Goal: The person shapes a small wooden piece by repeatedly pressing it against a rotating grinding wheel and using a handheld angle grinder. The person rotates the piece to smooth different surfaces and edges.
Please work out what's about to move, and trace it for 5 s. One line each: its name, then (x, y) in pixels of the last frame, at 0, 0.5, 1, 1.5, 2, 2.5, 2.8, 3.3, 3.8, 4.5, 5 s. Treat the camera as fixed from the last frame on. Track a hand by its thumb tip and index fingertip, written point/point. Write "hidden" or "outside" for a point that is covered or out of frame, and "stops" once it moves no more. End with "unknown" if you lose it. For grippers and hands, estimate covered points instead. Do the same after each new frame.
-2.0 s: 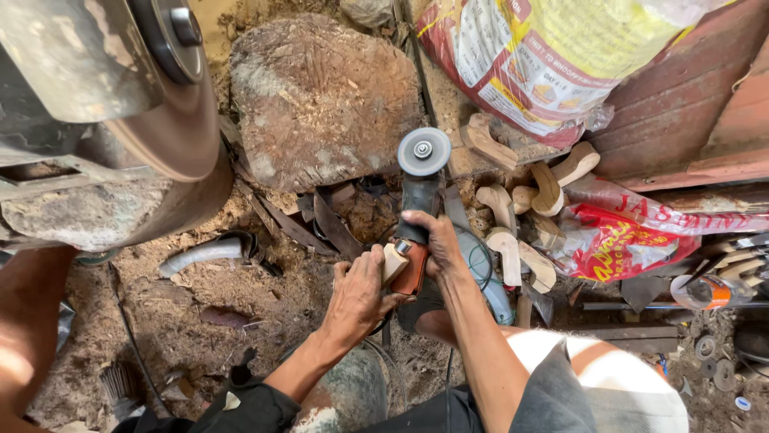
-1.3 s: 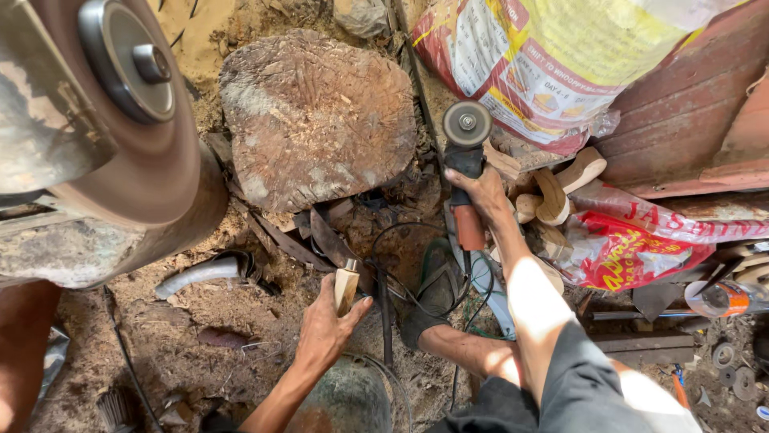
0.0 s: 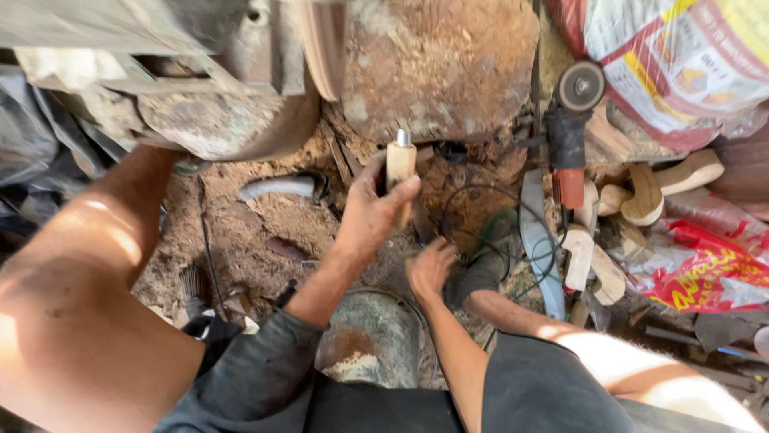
curved wooden handle with metal ferrule: (400, 174) (409, 132) (418, 117) (424, 129) (428, 130) (412, 105) (424, 127) (423, 116) (425, 118) (423, 141) (426, 113)
hammer with dark handle: (427, 247) (445, 250) (578, 140) (542, 92) (620, 74) (512, 181) (527, 188) (649, 110) (553, 105) (528, 175) (521, 153)
left hand: (414, 187)/(396, 156) (445, 147)/(428, 124) (440, 129)/(428, 96) (444, 135)/(436, 121) (447, 140)/(434, 100) (441, 125)/(409, 79) (431, 117)/(429, 90) (444, 135)/(439, 83) (443, 138)/(438, 90) (448, 119)/(427, 90) (448, 128)/(448, 95)
right hand: (414, 258)/(444, 239) (439, 225)/(442, 239) (570, 158)/(563, 187) (557, 146)/(548, 181) (609, 162)/(578, 196) (513, 182)/(504, 209) (519, 173)/(506, 207) (596, 164)/(571, 193) (539, 161)/(540, 179) (521, 174)/(512, 205) (501, 174)/(501, 195)

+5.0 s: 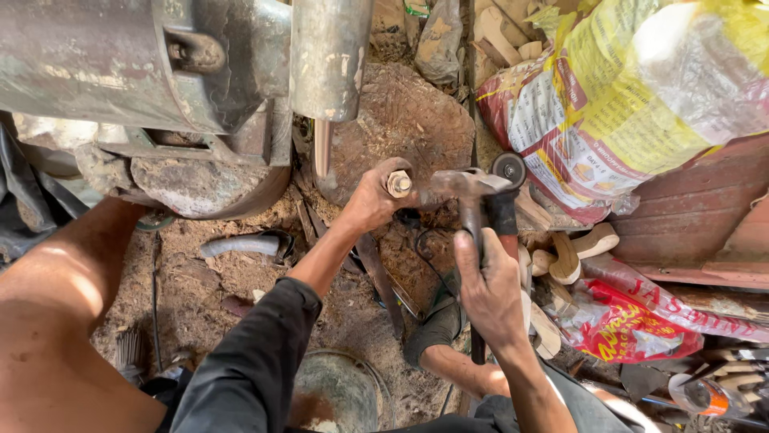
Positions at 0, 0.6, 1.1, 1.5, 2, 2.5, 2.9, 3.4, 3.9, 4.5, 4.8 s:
curved wooden handle with metal ferrule: (398, 185) (398, 201) (407, 185) (407, 178) (408, 179) (407, 188) (404, 190) (407, 169) (398, 165) (399, 183) (400, 186)
hammer with dark handle: (473, 235) (479, 214) (492, 234) (569, 220) (523, 228) (486, 224) (475, 230) (578, 213) (501, 223) (467, 232) (532, 240)
left hand: (417, 198)/(416, 172) (413, 210)/(409, 186) (424, 191)/(421, 174) (428, 188)/(419, 154) (421, 189)/(418, 155) (434, 181)/(420, 169) (433, 190)/(419, 184) (420, 185)/(422, 164) (420, 182)/(398, 144) (416, 206)/(417, 171) (415, 210)/(412, 168)
right hand: (462, 239)/(463, 255) (470, 225)/(470, 241) (449, 224)/(455, 233) (512, 242)/(505, 241) (475, 221)/(469, 239) (483, 216)/(472, 246) (467, 228)/(461, 244) (497, 204)/(488, 209) (492, 220)/(480, 242) (460, 231)/(463, 251) (464, 218)/(463, 226)

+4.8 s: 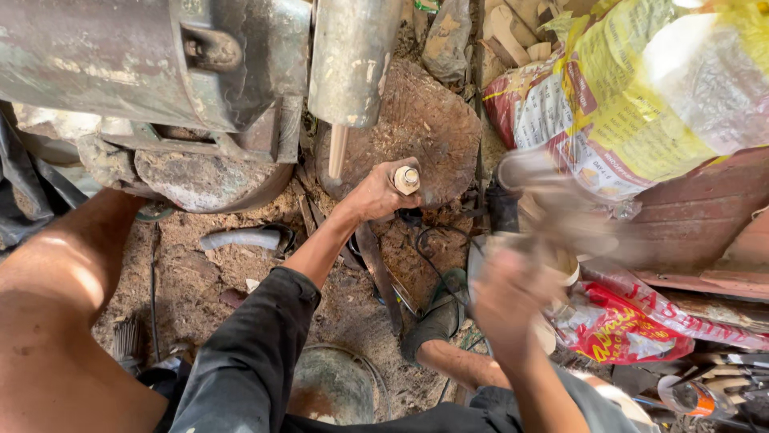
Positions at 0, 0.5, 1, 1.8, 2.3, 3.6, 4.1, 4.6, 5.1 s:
black and orange angle grinder: (501, 209) (501, 209) (501, 209) (501, 209) (501, 209) (508, 200) (601, 227) (505, 297) (444, 269)
curved wooden handle with metal ferrule: (405, 180) (405, 177) (395, 179) (405, 174) (393, 166) (412, 214) (425, 250) (420, 305) (379, 281)
hammer with dark handle: (541, 241) (449, 221) (479, 251) (595, 185) (487, 236) (406, 332) stops
left hand: (420, 205)/(418, 162) (419, 204)/(416, 159) (415, 201)/(402, 169) (426, 194)/(415, 147) (422, 184)/(400, 150) (424, 211)/(422, 190) (427, 238)/(433, 212) (443, 366)/(423, 280) (389, 310)/(362, 253)
right hand: (472, 216)/(470, 224) (449, 214)/(462, 221) (476, 239)/(466, 266) (553, 217)/(528, 229) (484, 227)/(476, 236) (493, 211)/(502, 230) (568, 218)/(545, 211) (484, 250)/(464, 245) (448, 247)/(440, 244)

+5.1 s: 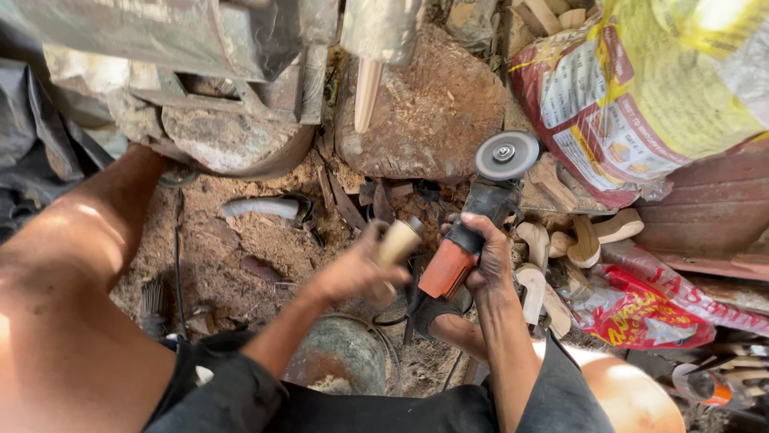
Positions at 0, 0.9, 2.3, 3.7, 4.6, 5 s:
black and orange angle grinder: (478, 219) (392, 221) stops
curved wooden handle with metal ferrule: (394, 250) (350, 183) (355, 183) (357, 179) (362, 174) (362, 175)
left hand: (405, 277)/(377, 223) (351, 175)/(344, 163) (354, 185)/(350, 166) (354, 184)/(350, 164) (355, 175)/(350, 171) (354, 175)/(354, 169)
right hand: (468, 217)/(458, 216) (391, 244)/(406, 213) (393, 238)/(409, 212) (391, 243)/(409, 216) (397, 239)/(412, 213) (392, 244)/(409, 213)

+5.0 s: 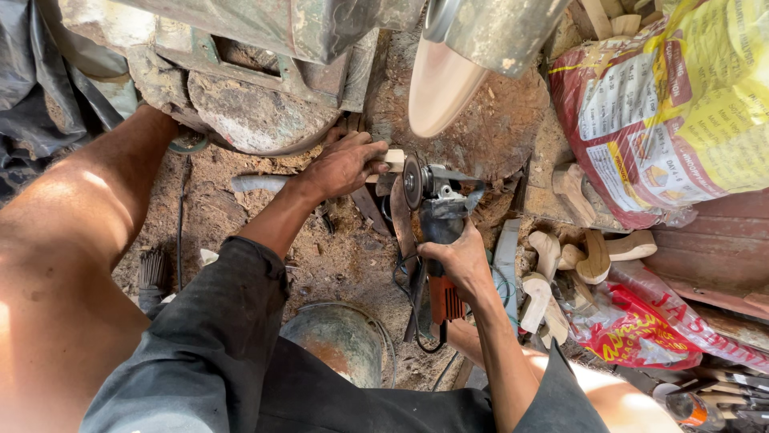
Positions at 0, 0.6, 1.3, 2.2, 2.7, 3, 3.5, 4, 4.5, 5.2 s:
black and orange angle grinder: (443, 233) (443, 229) (464, 229) (454, 242) (470, 249) (468, 245) (460, 243) (458, 242) (505, 240) (537, 246)
curved wooden handle with metal ferrule: (384, 162) (387, 163) (349, 290) (349, 290) (349, 290) (349, 290) (349, 290) (351, 277) (435, 203) (449, 222)
left hand: (387, 168)/(386, 160) (386, 171)/(387, 166) (498, 238)/(509, 202) (515, 279)/(528, 260) (299, 238)/(292, 227) (272, 211)/(285, 178) (275, 254)/(276, 241) (352, 292)/(346, 271) (416, 210)/(394, 198) (462, 215)/(439, 219)
right hand: (421, 249)/(440, 217) (422, 242)/(440, 214) (435, 241)/(476, 215) (436, 243)/(461, 223) (453, 253)/(451, 253) (453, 254)/(455, 251) (448, 250)/(451, 243) (446, 249)/(447, 242) (493, 242)/(487, 241) (527, 247)/(514, 247)

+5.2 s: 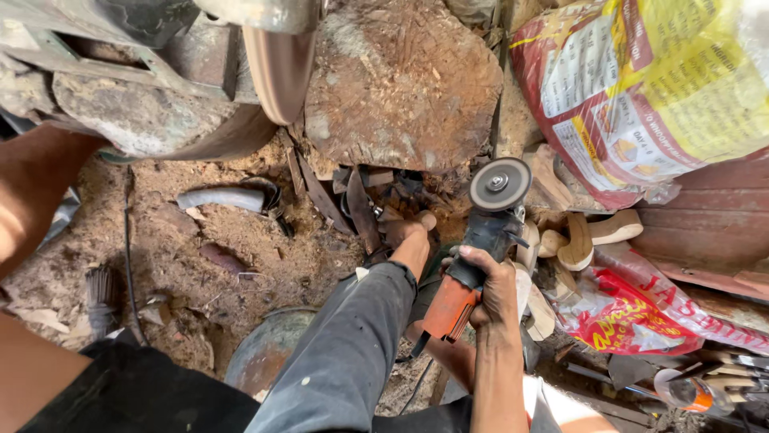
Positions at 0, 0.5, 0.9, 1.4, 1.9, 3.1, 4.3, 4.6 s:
black and orange angle grinder: (481, 249) (476, 253) (407, 246) (380, 231) (377, 225) (376, 229) stops
curved wooden handle with metal ferrule: (411, 221) (386, 225) (315, 157) (305, 153) (303, 152) (309, 151) stops
left hand: (426, 213)/(404, 219) (400, 214)/(363, 196) (321, 165)/(312, 145) (319, 164)/(307, 137) (316, 163)/(310, 136) (317, 166)/(320, 138) (307, 179)/(320, 151) (305, 181)/(322, 151)
right hand: (467, 251)/(458, 250) (461, 257)/(458, 252) (388, 255)/(402, 235) (355, 244)/(377, 215) (352, 238)/(373, 211) (352, 243)/(375, 211) stops

